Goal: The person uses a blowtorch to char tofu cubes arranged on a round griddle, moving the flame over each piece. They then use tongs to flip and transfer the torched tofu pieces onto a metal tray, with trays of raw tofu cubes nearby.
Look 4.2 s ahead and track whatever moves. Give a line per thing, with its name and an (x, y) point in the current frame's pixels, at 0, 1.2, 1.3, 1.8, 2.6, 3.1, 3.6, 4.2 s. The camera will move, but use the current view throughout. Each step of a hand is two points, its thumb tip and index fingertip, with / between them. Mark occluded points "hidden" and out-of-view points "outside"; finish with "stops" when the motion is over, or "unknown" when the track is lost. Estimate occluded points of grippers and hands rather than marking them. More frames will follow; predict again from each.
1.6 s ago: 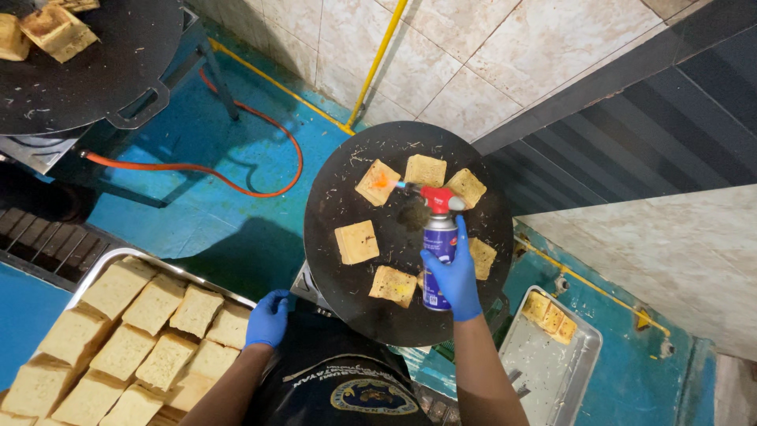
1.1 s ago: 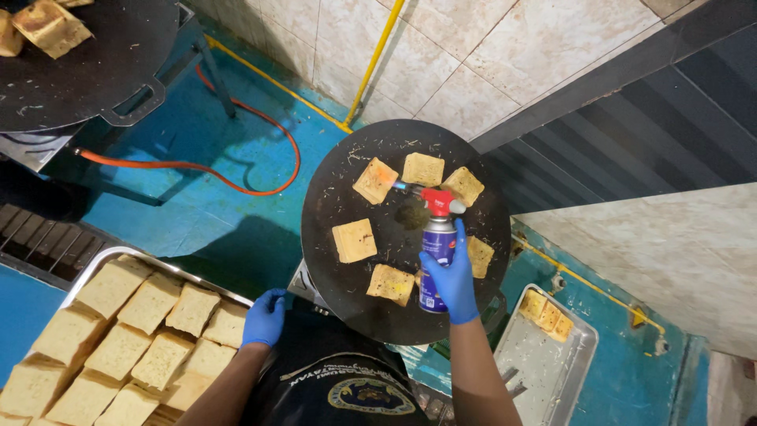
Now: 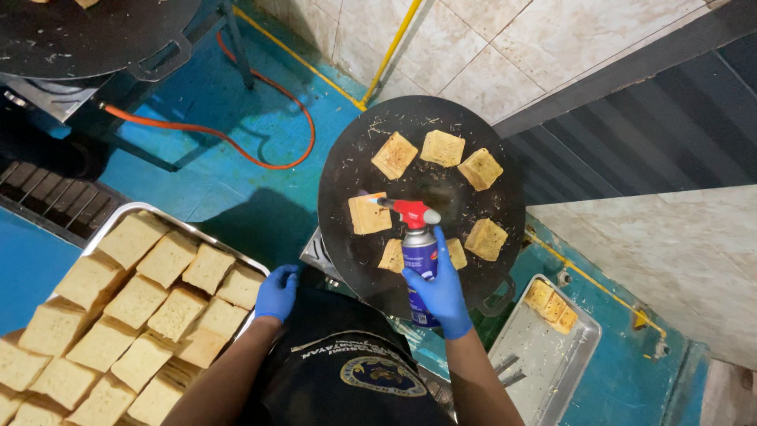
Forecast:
blowtorch with red head and purple canister: (420, 258) (419, 277) (419, 283) (426, 285) (431, 295) (431, 276) (434, 293) (433, 276)
left hand: (298, 269)/(299, 260) (312, 260)/(310, 254) (312, 262)/(311, 254) (314, 260)/(314, 254) (312, 261)/(311, 252) (311, 262)/(310, 254) stops
right hand: (405, 271)/(437, 227) (404, 292)/(437, 244) (406, 302)/(438, 253) (411, 302)/(445, 253) (416, 312)/(451, 262) (417, 292)/(453, 245) (418, 310)/(456, 262) (418, 291)/(454, 247)

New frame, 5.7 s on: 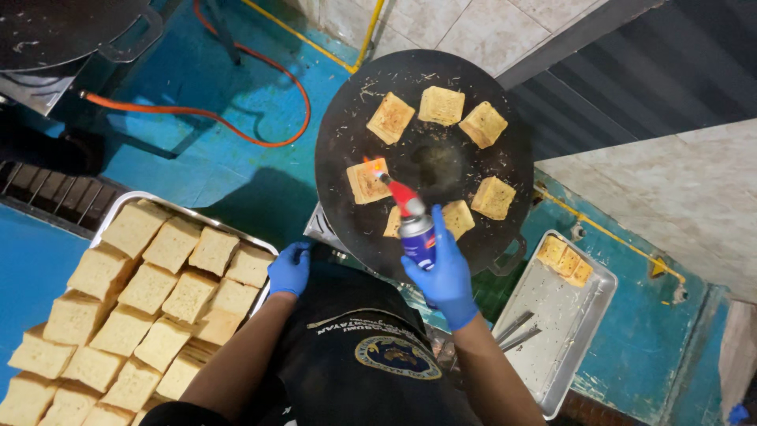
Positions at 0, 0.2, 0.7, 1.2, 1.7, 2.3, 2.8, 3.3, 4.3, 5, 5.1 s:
blowtorch with red head and purple canister: (416, 237) (382, 245) (366, 251) (369, 269) (365, 255) (362, 253) (382, 276) (404, 279) (388, 292) (458, 414) outside
left hand: (309, 246)/(308, 238) (309, 247)/(307, 240) (311, 257)/(310, 249) (314, 254)/(313, 246) (312, 253)/(310, 246) (315, 255)/(314, 248) (328, 262)/(330, 264) (378, 279)/(379, 272) (399, 311)/(398, 278) outside/(483, 424) outside
right hand: (405, 258)/(440, 206) (382, 269)/(396, 216) (374, 278)/(376, 225) (378, 295)/(379, 243) (374, 279)/(378, 227) (370, 280)/(374, 226) (384, 297)/(399, 254) (393, 297)/(435, 260) (393, 330)/(435, 295) outside outside

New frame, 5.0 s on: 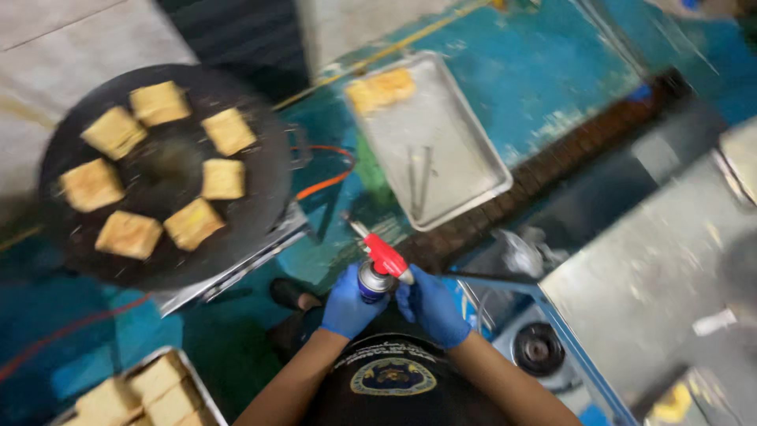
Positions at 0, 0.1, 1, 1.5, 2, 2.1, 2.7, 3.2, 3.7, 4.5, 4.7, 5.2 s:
blowtorch with red head and purple canister: (375, 278) (398, 280) (664, 332) (671, 328) (658, 336) hidden hidden hidden hidden hidden hidden hidden
metal tongs: (420, 180) (420, 180) (420, 180) (420, 180) (420, 180) (420, 180) (425, 163) (311, 248) (270, 242) (258, 228) (270, 224) (257, 266)
tofu cube: (193, 224) (193, 224) (193, 224) (193, 224) (193, 224) (193, 224) (193, 224) (193, 224) (193, 224) (188, 215) (198, 212) (195, 241)
left hand: (390, 293)/(372, 266) (411, 295)/(397, 273) (408, 279)/(404, 243) (322, 281)/(305, 269) (299, 345)/(271, 335) (287, 373)/(254, 371) (287, 372)/(258, 375) (242, 295)/(224, 291) (182, 241)/(155, 228) (191, 226)/(155, 206) (194, 224)/(171, 209) (172, 245)/(175, 243)
right hand: (413, 265)/(404, 287) (439, 277)/(425, 287) (709, 331)/(718, 348) (712, 327)/outside (425, 205)/(430, 194) (406, 196)/(415, 188) (411, 174)/(419, 169) (319, 263)/(322, 272) (249, 252)/(261, 261) (241, 243)/(248, 241) (261, 244)/(261, 222) (271, 275)/(260, 245)

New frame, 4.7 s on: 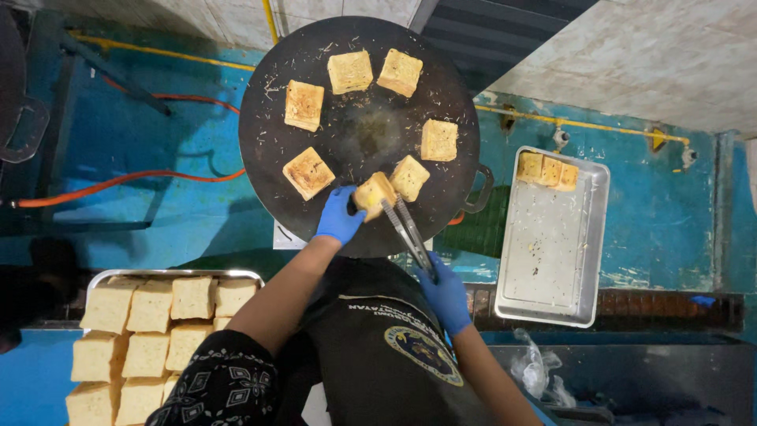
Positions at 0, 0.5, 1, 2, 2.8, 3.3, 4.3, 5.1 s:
metal tongs: (410, 237) (376, 264) (391, 230) (458, 229) (448, 209) (429, 221) (477, 163) (472, 173)
tofu cube: (375, 195) (353, 215) (358, 206) (357, 199) stops
left hand: (369, 206)/(359, 180) (334, 206)/(331, 200) (348, 192)/(345, 182) (406, 188)/(399, 161) (403, 164)/(403, 157) (399, 185)/(396, 163) (439, 152)/(421, 129) (421, 154)/(410, 142)
right hand: (415, 267)/(425, 245) (408, 300)/(413, 266) (398, 256)/(406, 237) (470, 243)/(463, 243) (481, 243)/(479, 212) (470, 261)/(467, 228) (500, 174)/(489, 168) (510, 196)/(505, 166)

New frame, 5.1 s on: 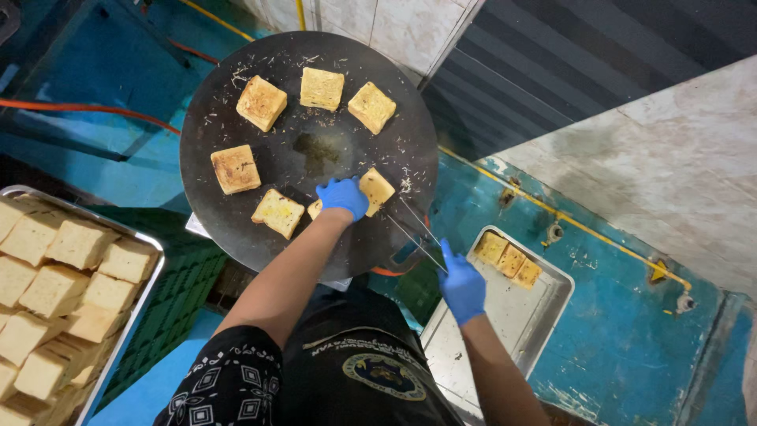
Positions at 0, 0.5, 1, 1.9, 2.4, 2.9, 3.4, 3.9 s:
metal tongs: (419, 232) (436, 216) (417, 151) (415, 148) (411, 155) (351, 158) (332, 142) (334, 142)
left hand: (361, 194)/(360, 178) (363, 190)/(357, 167) (335, 283)/(335, 261) (342, 283)/(342, 264) (334, 282)/(335, 265) (320, 284)/(320, 266) (264, 277)/(268, 259) (231, 261)/(239, 246)
right hand: (439, 270)/(442, 239) (446, 250)/(458, 221) (420, 163)/(415, 167) (452, 163)/(434, 138) (442, 180)/(440, 147) (348, 169)/(344, 173) (322, 147)/(319, 150) (357, 176)/(358, 145)

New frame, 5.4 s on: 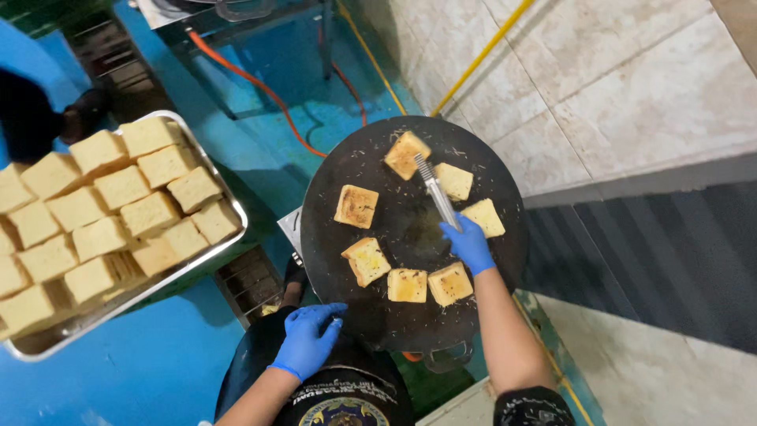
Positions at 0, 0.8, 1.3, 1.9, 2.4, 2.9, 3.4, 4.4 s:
metal tongs: (438, 196) (432, 224) (421, 231) (404, 220) (402, 219) (414, 239) (431, 351) outside
tofu cube: (407, 155) (399, 173) stops
tofu cube: (365, 262) (365, 262) (365, 262) (365, 262) (365, 262) (365, 262) (362, 214) (380, 255)
tofu cube: (356, 206) (356, 206) (356, 206) (353, 203) (352, 206) (400, 170) stops
left hand: (339, 323)/(343, 307) (353, 338)/(357, 323) (345, 338)/(348, 323) (339, 336)/(342, 319) (343, 333)/(346, 316) (334, 307)/(338, 293) (342, 234)/(360, 192) (293, 365)/(309, 362)
right hand: (441, 217)/(448, 204) (433, 242)/(428, 240) (443, 253)/(437, 252) (422, 237)/(417, 235) (442, 232)/(429, 212) (459, 262)/(449, 238) (396, 384)/(421, 379) outside

